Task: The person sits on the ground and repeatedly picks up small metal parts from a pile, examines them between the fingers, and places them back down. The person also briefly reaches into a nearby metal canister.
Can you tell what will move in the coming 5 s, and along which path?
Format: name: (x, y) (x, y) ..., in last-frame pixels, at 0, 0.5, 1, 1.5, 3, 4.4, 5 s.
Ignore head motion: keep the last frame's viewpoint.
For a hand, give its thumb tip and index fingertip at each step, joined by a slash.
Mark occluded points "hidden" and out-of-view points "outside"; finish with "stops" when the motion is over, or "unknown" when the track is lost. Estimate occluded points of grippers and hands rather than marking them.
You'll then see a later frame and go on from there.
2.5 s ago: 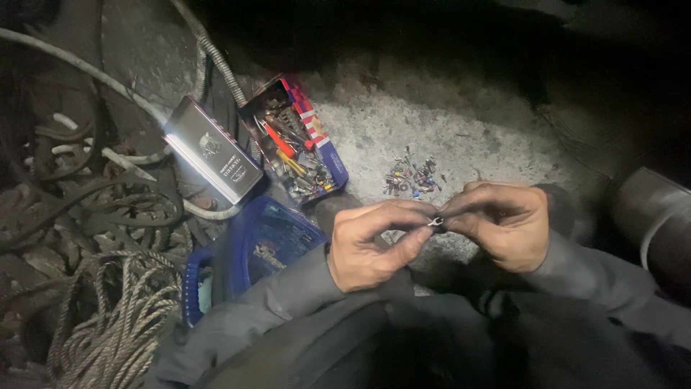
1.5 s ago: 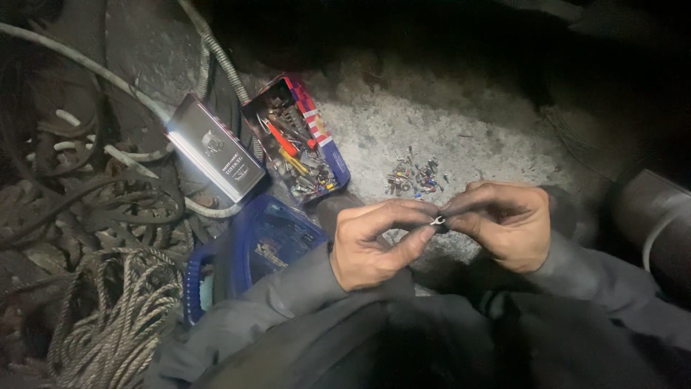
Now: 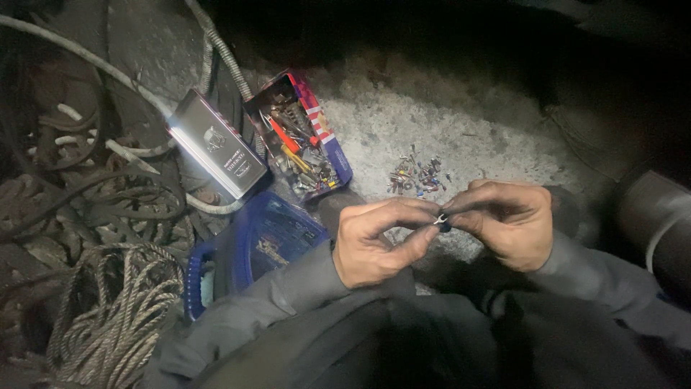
silver fork terminal: (442, 218) (442, 218) (442, 218) (442, 218) (325, 174) hidden hidden
left hand: (436, 229)/(434, 224) (436, 230)/(434, 224) (437, 229)/(438, 223) (435, 230)/(434, 224) (319, 185)/(317, 174) (365, 182)/(363, 168) (398, 184)/(393, 174)
right hand: (443, 220)/(447, 211) (442, 219)/(446, 214) (443, 219)/(445, 211) (442, 220)/(444, 212) (511, 172)/(497, 202) (528, 164)/(525, 195) (529, 157)/(519, 190)

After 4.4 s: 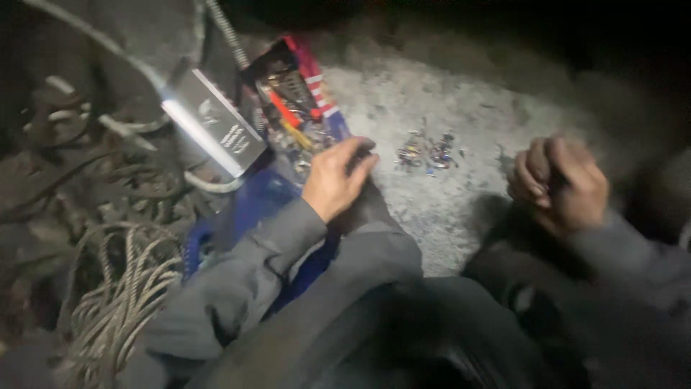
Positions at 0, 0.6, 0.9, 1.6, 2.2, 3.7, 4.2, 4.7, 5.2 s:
left hand: (371, 161)/(369, 145) (407, 163)/(403, 152) (413, 158)/(409, 149) (412, 133)/(413, 115) (342, 132)/(326, 109) (405, 149)/(403, 153) (396, 70)/(369, 48) (395, 144)/(390, 125) (403, 134)/(404, 122)
right hand: (557, 142)/(551, 177) (558, 133)/(544, 171) (551, 131)/(531, 168) (540, 130)/(520, 162) (538, 130)/(523, 156) (521, 135)/(517, 162) (520, 134)/(518, 159) (523, 130)/(515, 155) (520, 130)/(509, 156)

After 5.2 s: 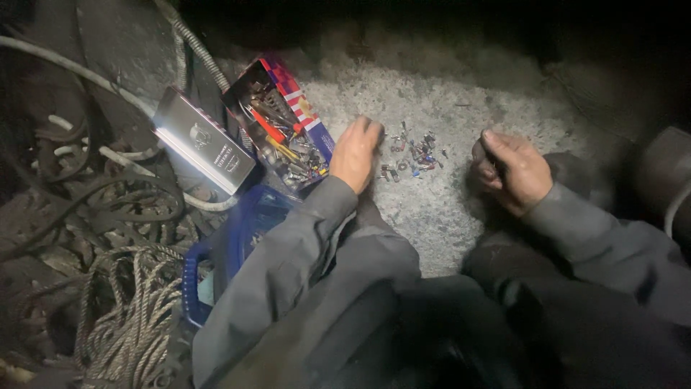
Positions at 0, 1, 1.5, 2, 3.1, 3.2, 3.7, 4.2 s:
left hand: (379, 141)/(379, 130) (371, 152)/(370, 148) (338, 162)/(327, 150) (388, 154)/(388, 149) (343, 201)/(333, 182) (328, 211)/(309, 187) (382, 160)/(379, 148) (385, 156)/(383, 148)
right hand: (486, 129)/(480, 155) (484, 135)/(482, 157) (488, 130)/(487, 153) (482, 137)/(477, 155) (356, 191)/(359, 198) (391, 164)/(390, 178) (513, 132)/(491, 159) (503, 134)/(493, 167)

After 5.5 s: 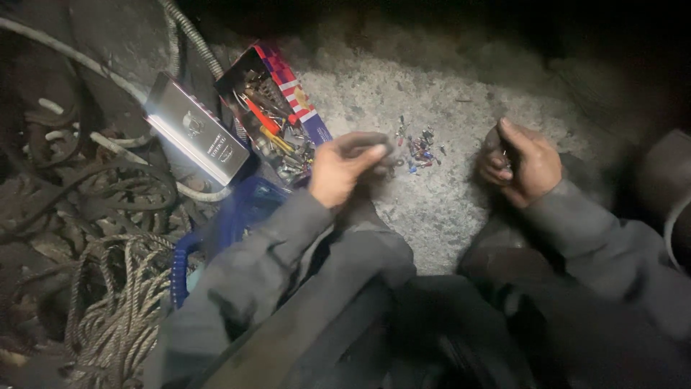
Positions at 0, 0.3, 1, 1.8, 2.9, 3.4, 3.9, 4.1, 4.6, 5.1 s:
left hand: (383, 150)/(380, 137) (285, 149)/(279, 140) (398, 182)/(389, 156) (357, 157)/(363, 147) (279, 144)/(270, 134) (375, 174)/(382, 162) (385, 166)/(385, 157) (370, 164)/(371, 157) (321, 160)/(320, 144) (381, 153)/(380, 156)

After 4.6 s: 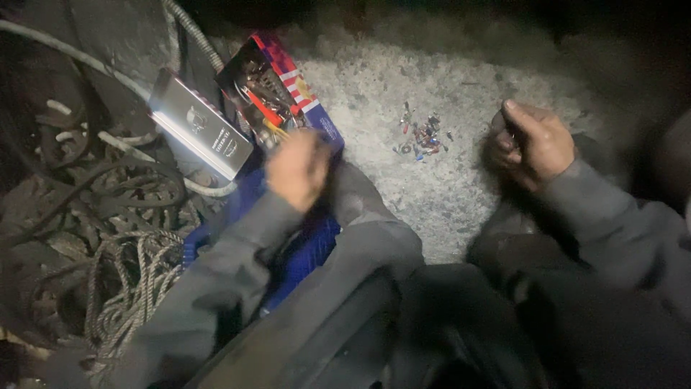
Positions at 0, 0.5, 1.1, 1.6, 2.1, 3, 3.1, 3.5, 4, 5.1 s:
blue-sleeved fork terminal: (419, 156) (419, 156) (419, 156) (379, 153) (336, 151) (418, 175) (420, 176) (427, 178) (435, 186) (436, 190)
left hand: (322, 153)/(320, 136) (383, 144)/(382, 147) (370, 161)/(368, 147) (415, 162)/(423, 153) (334, 157)/(332, 144) (413, 182)/(407, 173) (414, 183)/(409, 174) (424, 192)/(414, 181) (431, 197)/(423, 188) (432, 201)/(426, 198)
right hand: (508, 105)/(499, 129) (503, 103)/(500, 127) (500, 97)/(496, 122) (501, 98)/(500, 124) (503, 102)/(501, 124) (482, 124)/(482, 151) (480, 127)/(481, 155) (453, 163)/(451, 174) (441, 189)/(441, 178) (442, 192)/(442, 185)

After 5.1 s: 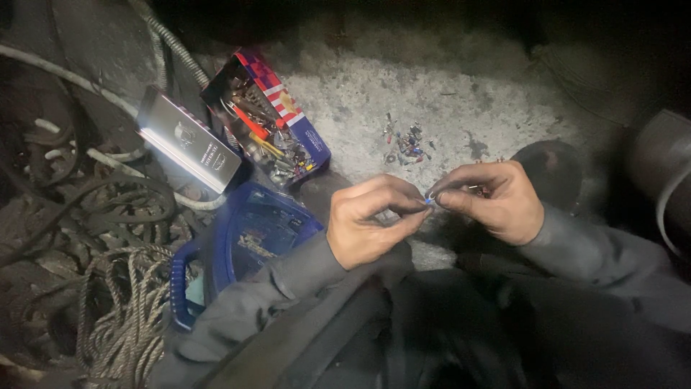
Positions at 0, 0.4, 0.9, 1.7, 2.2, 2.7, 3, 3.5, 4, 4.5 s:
blue-sleeved fork terminal: (430, 201) (431, 203) (433, 205) (438, 219) (439, 220) (436, 220) (436, 223) (434, 218) (432, 213) (430, 202)
handful of small metal terminals: (480, 191) (477, 191) (482, 191) (479, 200) (481, 200) (484, 202) (480, 210) (486, 207) hidden hidden
left hand: (427, 211)/(420, 209) (430, 212)/(424, 210) (429, 216)/(423, 215) (437, 227)/(431, 208) (438, 229)/(431, 210) (438, 229)/(432, 207) (436, 228)/(432, 208) (430, 227)/(426, 210) (429, 220)/(422, 212) (426, 209)/(417, 209)
right hand: (436, 201)/(436, 194) (436, 202)/(437, 195) (438, 203)/(438, 197) (440, 214)/(443, 209) (439, 213)/(443, 213) (439, 213)/(445, 210) (441, 219)/(442, 215) (449, 206)/(444, 213) (451, 195)/(446, 209) (452, 188)/(443, 200)

